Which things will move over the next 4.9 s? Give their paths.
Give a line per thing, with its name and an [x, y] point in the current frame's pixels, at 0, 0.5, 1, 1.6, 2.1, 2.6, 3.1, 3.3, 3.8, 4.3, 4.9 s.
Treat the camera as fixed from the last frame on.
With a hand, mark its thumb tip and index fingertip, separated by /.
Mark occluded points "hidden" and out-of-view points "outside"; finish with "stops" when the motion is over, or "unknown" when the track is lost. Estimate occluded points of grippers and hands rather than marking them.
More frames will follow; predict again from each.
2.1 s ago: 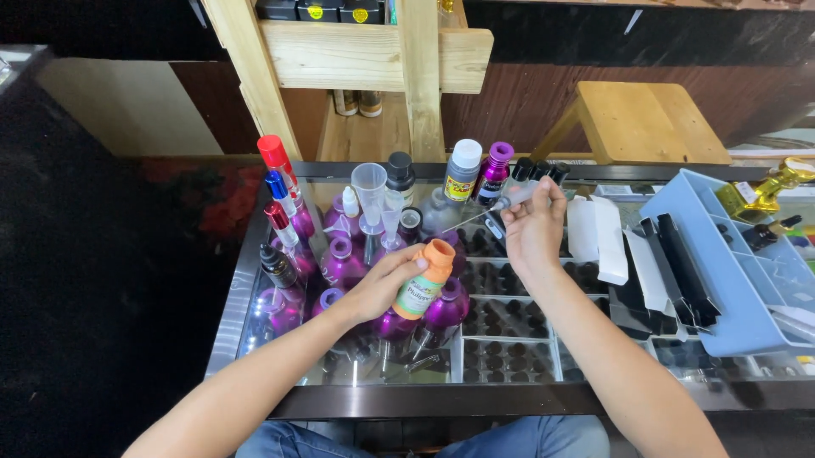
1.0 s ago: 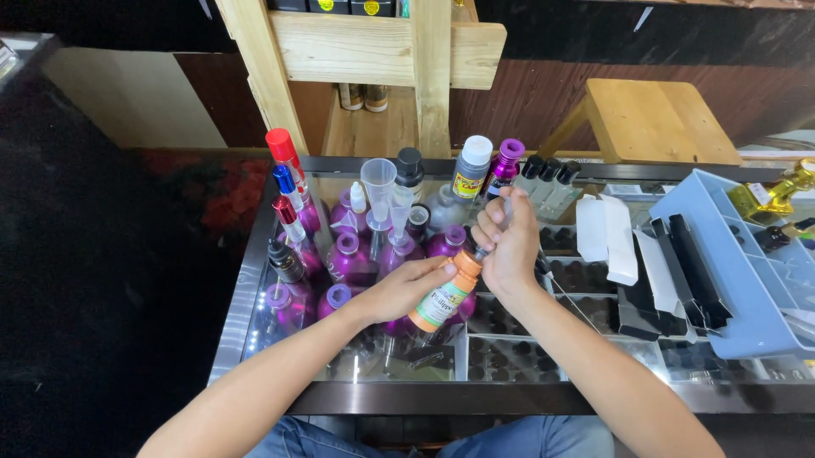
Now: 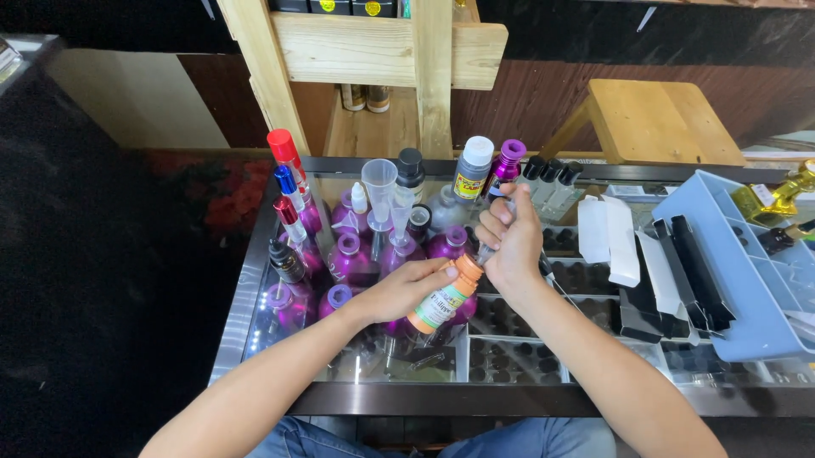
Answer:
orange bottle with green label: [444, 296] [444, 297] [442, 293] [452, 274] stops
clear syringe with long needle: [497, 232] [502, 229] [498, 221] [528, 205] [528, 204] [528, 203] [529, 203] [530, 202] [525, 194] [521, 196] [514, 198]
small clear conical measuring cup: [400, 216] [400, 216] [400, 216] [400, 216] [400, 216] [400, 220] [414, 229] [413, 229] [408, 245] [406, 248] [401, 250]
left hand: [460, 271]/[465, 287] [457, 272]/[464, 287] [457, 268]/[465, 283] [454, 280]/[468, 243] [437, 240]/[459, 248] [397, 248]/[389, 234] [416, 261]/[409, 238] [425, 250]/[414, 230] [405, 226]/[424, 215] [402, 221]/[427, 231] [402, 220]/[426, 234]
right hand: [526, 185]/[504, 190] [543, 183]/[501, 191] [514, 202]/[502, 178] [557, 179]/[547, 181] [553, 189]/[546, 186] [552, 191]/[545, 184] [552, 189]/[545, 184] [555, 188]/[547, 184] [549, 186]/[549, 184] [540, 188]/[565, 180] [541, 186]/[563, 181]

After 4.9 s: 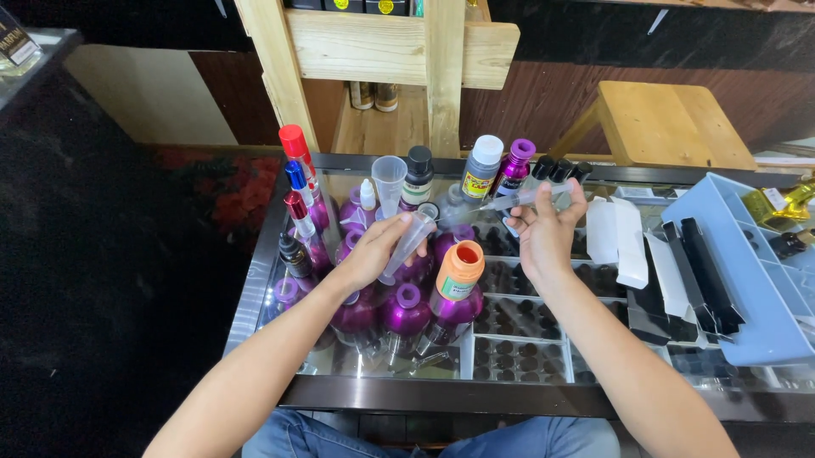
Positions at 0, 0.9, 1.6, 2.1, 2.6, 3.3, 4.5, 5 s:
small clear conical measuring cup: [409, 246] [409, 246] [409, 244] [409, 245] [410, 244] [410, 244] [418, 238] [425, 235]
left hand: [410, 216]/[434, 230] [411, 213]/[432, 238] [408, 216]/[433, 229] [406, 216]/[433, 221] [404, 216]/[430, 218] [403, 216]/[430, 218] [410, 218]/[435, 213] [419, 231]/[439, 208]
right hand: [549, 185]/[571, 181] [547, 186]/[569, 180] [547, 187]/[566, 184] [549, 186]/[564, 185] [550, 186]/[563, 186] [550, 185]/[560, 185] [550, 185]/[556, 183] [551, 186]/[553, 186]

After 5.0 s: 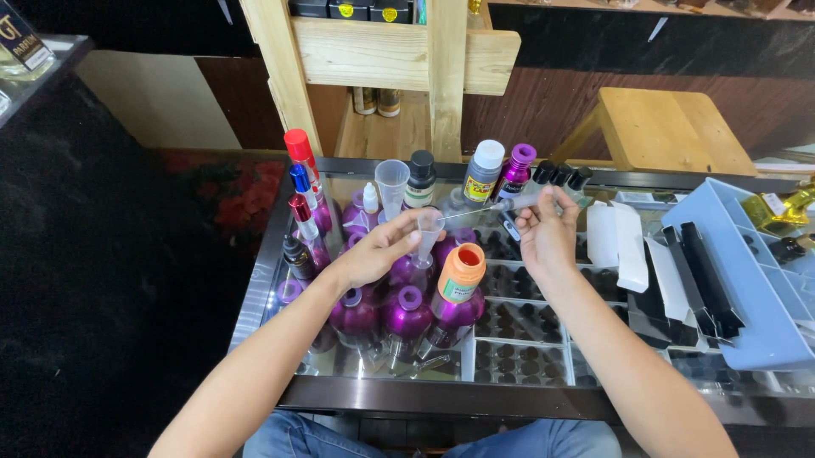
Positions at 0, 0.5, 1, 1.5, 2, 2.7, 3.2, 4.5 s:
orange bottle with green label: [461, 274] [461, 274] [461, 274] [461, 274] [453, 275] [425, 276] [429, 276] [445, 276]
small clear conical measuring cup: [427, 238] [428, 236] [413, 220] stops
small clear bottle plug: hidden hidden [431, 215] [431, 215] [431, 215] [431, 215] [431, 215] [466, 219]
left hand: [421, 234]/[441, 212] [428, 273]/[425, 238] [410, 251]/[401, 241] [433, 254]/[416, 268] [457, 283]/[467, 251] [429, 265]/[443, 271] [435, 273]/[453, 265] [446, 285]/[463, 251]
right hand: [551, 191]/[554, 190] [553, 190]/[555, 190] [553, 188]/[555, 190] [556, 187]/[556, 189] [560, 185]/[561, 185] [558, 187]/[560, 183] [561, 184]/[556, 175] [464, 218]/[455, 214]

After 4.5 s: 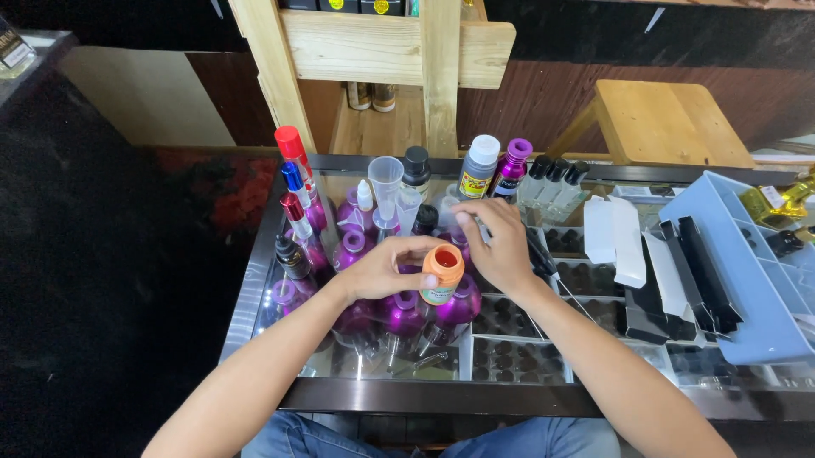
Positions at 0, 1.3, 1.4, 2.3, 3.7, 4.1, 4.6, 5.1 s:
black screw cap: [427, 218] [427, 218] [427, 218] [426, 221] [444, 244] [443, 244] [451, 247] [450, 250]
small clear bottle plug: [461, 216] [441, 252] [442, 252] [444, 256] hidden hidden hidden hidden
left hand: [442, 284]/[459, 249] [443, 252]/[468, 248] [443, 250]/[467, 249] [449, 306]/[453, 259] [447, 286]/[442, 263] [444, 290]/[442, 264] [451, 291]/[447, 270] [450, 292]/[446, 274]
right hand: [460, 216]/[450, 211] [447, 255]/[419, 252] [447, 254]/[420, 253] [452, 246]/[435, 224] [464, 255]/[456, 204] [451, 260]/[439, 226] [448, 265]/[459, 236] [445, 269]/[442, 233]

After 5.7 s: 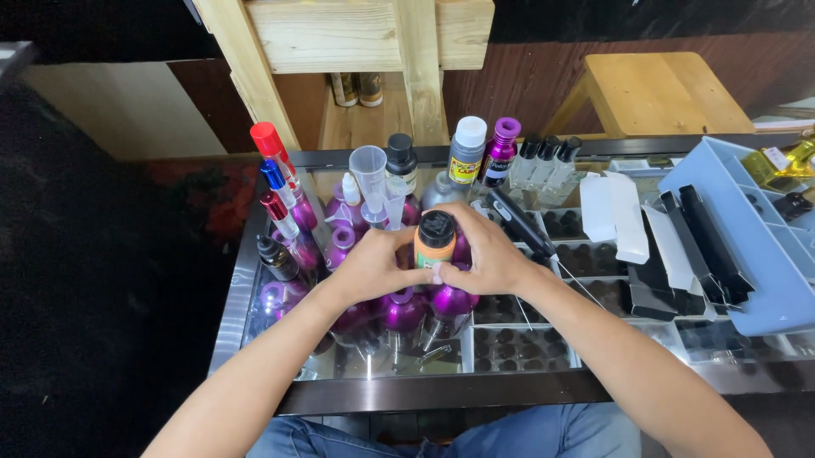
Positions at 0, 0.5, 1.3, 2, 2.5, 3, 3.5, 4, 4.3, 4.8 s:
orange bottle with green label: [434, 246] [441, 203] [427, 157] stops
small clear conical measuring cup: [395, 205] [395, 205] [395, 207] [422, 220] [430, 215] [421, 227] [416, 229] [417, 229] [417, 226] [399, 193]
large clear conical measuring cup: [371, 179] [371, 179] [371, 179] [371, 179] [375, 181] [400, 192] [419, 190] [444, 201] [447, 207] [443, 211]
black screw cap: [437, 226] [448, 178] [431, 136] stops
left hand: [441, 279]/[431, 250] [397, 241]/[380, 234] [397, 235]/[388, 227] [417, 252]/[412, 238] [380, 227]/[370, 214] [402, 242]/[394, 217] [396, 240]/[409, 211] [399, 261]/[410, 217] [413, 246]/[423, 218] [397, 208]/[389, 189]
right hand: [437, 267]/[429, 214] [449, 219]/[473, 159] [424, 236]/[426, 207] [415, 240]/[420, 215] [428, 242]/[435, 230] [421, 248]/[430, 234] [433, 237]/[437, 220] [438, 234]/[458, 201] [441, 244]/[448, 214] [435, 245]/[443, 221]

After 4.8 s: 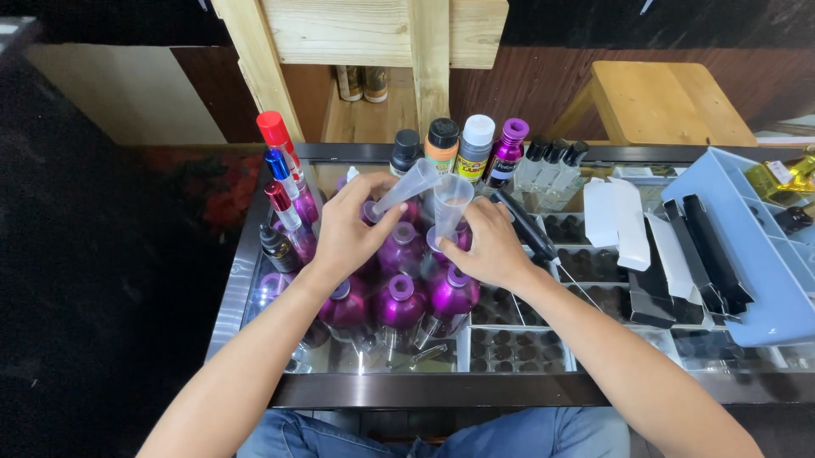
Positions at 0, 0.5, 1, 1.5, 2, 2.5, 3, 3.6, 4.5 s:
left hand: [403, 204]/[396, 184] [396, 196]/[398, 176] stops

